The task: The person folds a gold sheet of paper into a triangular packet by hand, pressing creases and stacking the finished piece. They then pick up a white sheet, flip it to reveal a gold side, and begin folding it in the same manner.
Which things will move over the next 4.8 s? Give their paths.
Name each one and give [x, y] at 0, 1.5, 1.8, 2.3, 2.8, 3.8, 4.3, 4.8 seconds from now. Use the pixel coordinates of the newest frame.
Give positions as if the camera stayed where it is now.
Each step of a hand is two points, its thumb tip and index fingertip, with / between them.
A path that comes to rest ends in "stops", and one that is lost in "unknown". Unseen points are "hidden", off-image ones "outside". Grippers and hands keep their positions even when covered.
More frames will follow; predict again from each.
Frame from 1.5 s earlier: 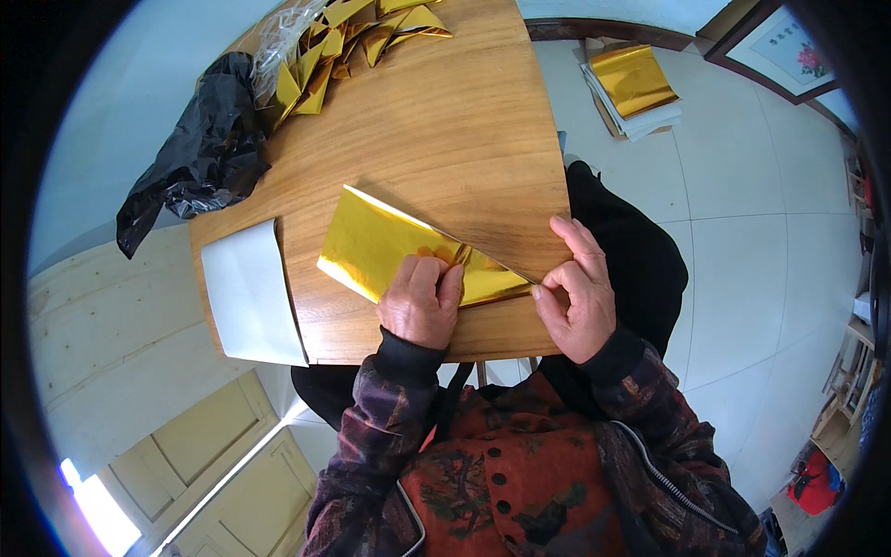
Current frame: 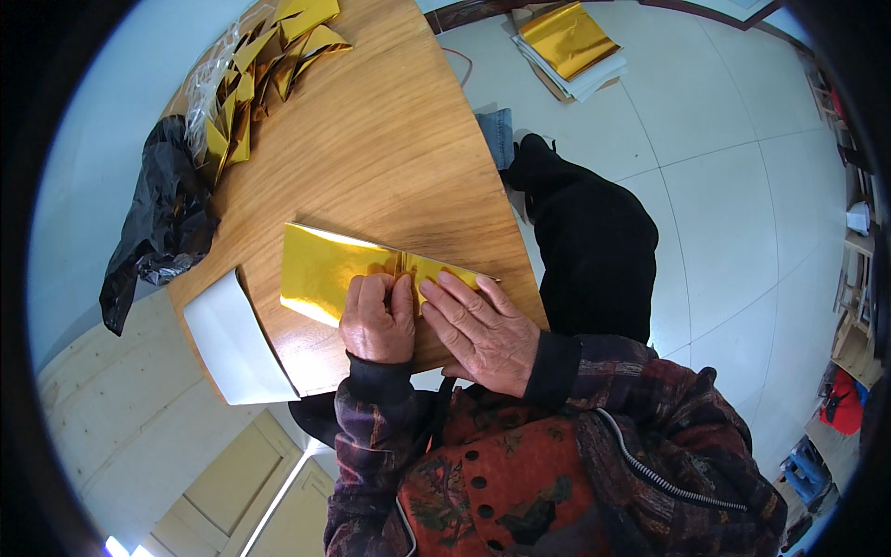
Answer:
gold foil paper sheet: [373, 278] [363, 272] [363, 272] [371, 272] [372, 265] [370, 262] [368, 260] [365, 250]
left hand: [402, 278]/[391, 288] [404, 275]/[394, 278] [406, 275]/[396, 278] [421, 324]/[415, 295] [450, 342]/[421, 302] [422, 327]/[416, 300] [415, 338]/[402, 309] [429, 273]/[424, 235]

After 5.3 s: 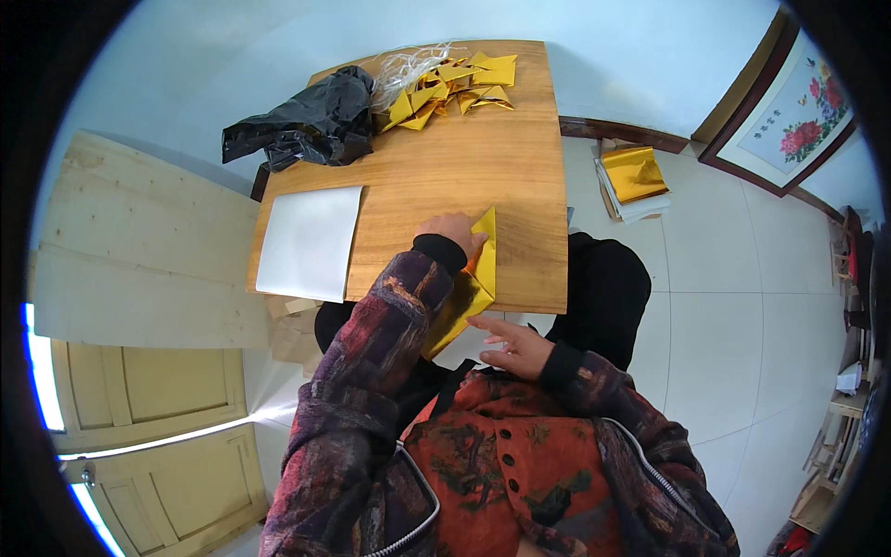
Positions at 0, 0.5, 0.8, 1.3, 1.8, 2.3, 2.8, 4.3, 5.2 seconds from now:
gold foil paper sheet: [468, 285] [507, 273] [506, 263] [503, 263] [504, 262] [504, 261] [502, 261] [503, 264] [497, 268]
left hand: [486, 240]/[463, 231] [463, 256]/[476, 234] [463, 263]/[472, 240] [470, 276]/[476, 244] [470, 270]/[475, 239] [467, 267]/[475, 240] [462, 269]/[472, 241] [502, 326]/[508, 263] [499, 325]/[497, 255]
right hand: [484, 351]/[472, 321] [524, 253]/[521, 255] [501, 274]/[498, 233] [477, 290]/[485, 237] [515, 276]/[534, 225] [558, 286]/[555, 257] [536, 299]/[531, 267] [549, 303]/[545, 270] [503, 275]/[492, 244]

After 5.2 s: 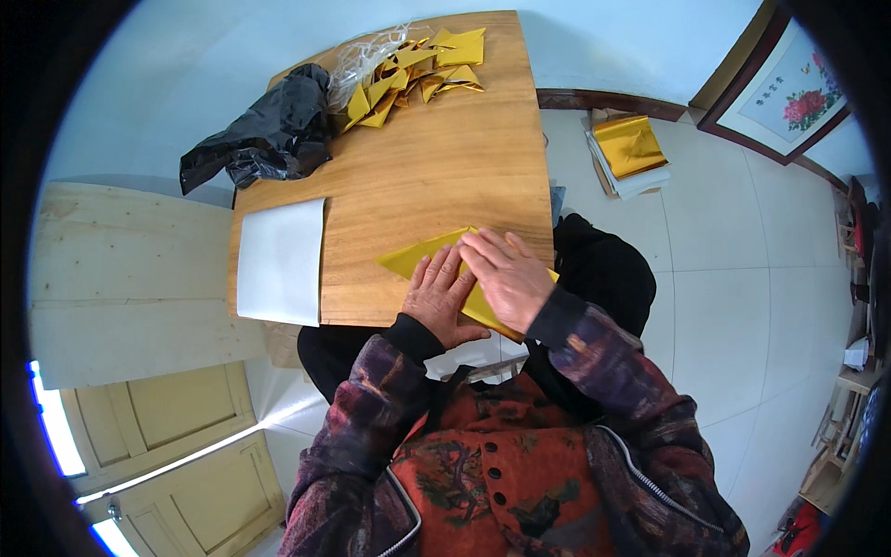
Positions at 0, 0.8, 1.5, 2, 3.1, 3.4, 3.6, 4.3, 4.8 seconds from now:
gold foil paper sheet: [477, 274] [479, 275] [475, 272] [470, 261] [469, 264] [467, 265] [466, 265] [459, 266] [458, 267]
left hand: [485, 335]/[476, 260] [490, 334]/[491, 273] [482, 319]/[483, 289] [472, 304]/[470, 297] [466, 294]/[458, 300] [464, 296]/[457, 300] [465, 297]/[458, 301] [456, 296]/[447, 299] [455, 298]/[448, 301]
right hand: [483, 284]/[469, 249] [545, 332]/[527, 294] [536, 331]/[525, 294] [542, 313]/[544, 282] [547, 282]/[555, 279] [552, 282]/[558, 281] [555, 282]/[560, 282] [551, 290]/[554, 284] [546, 289]/[551, 286]

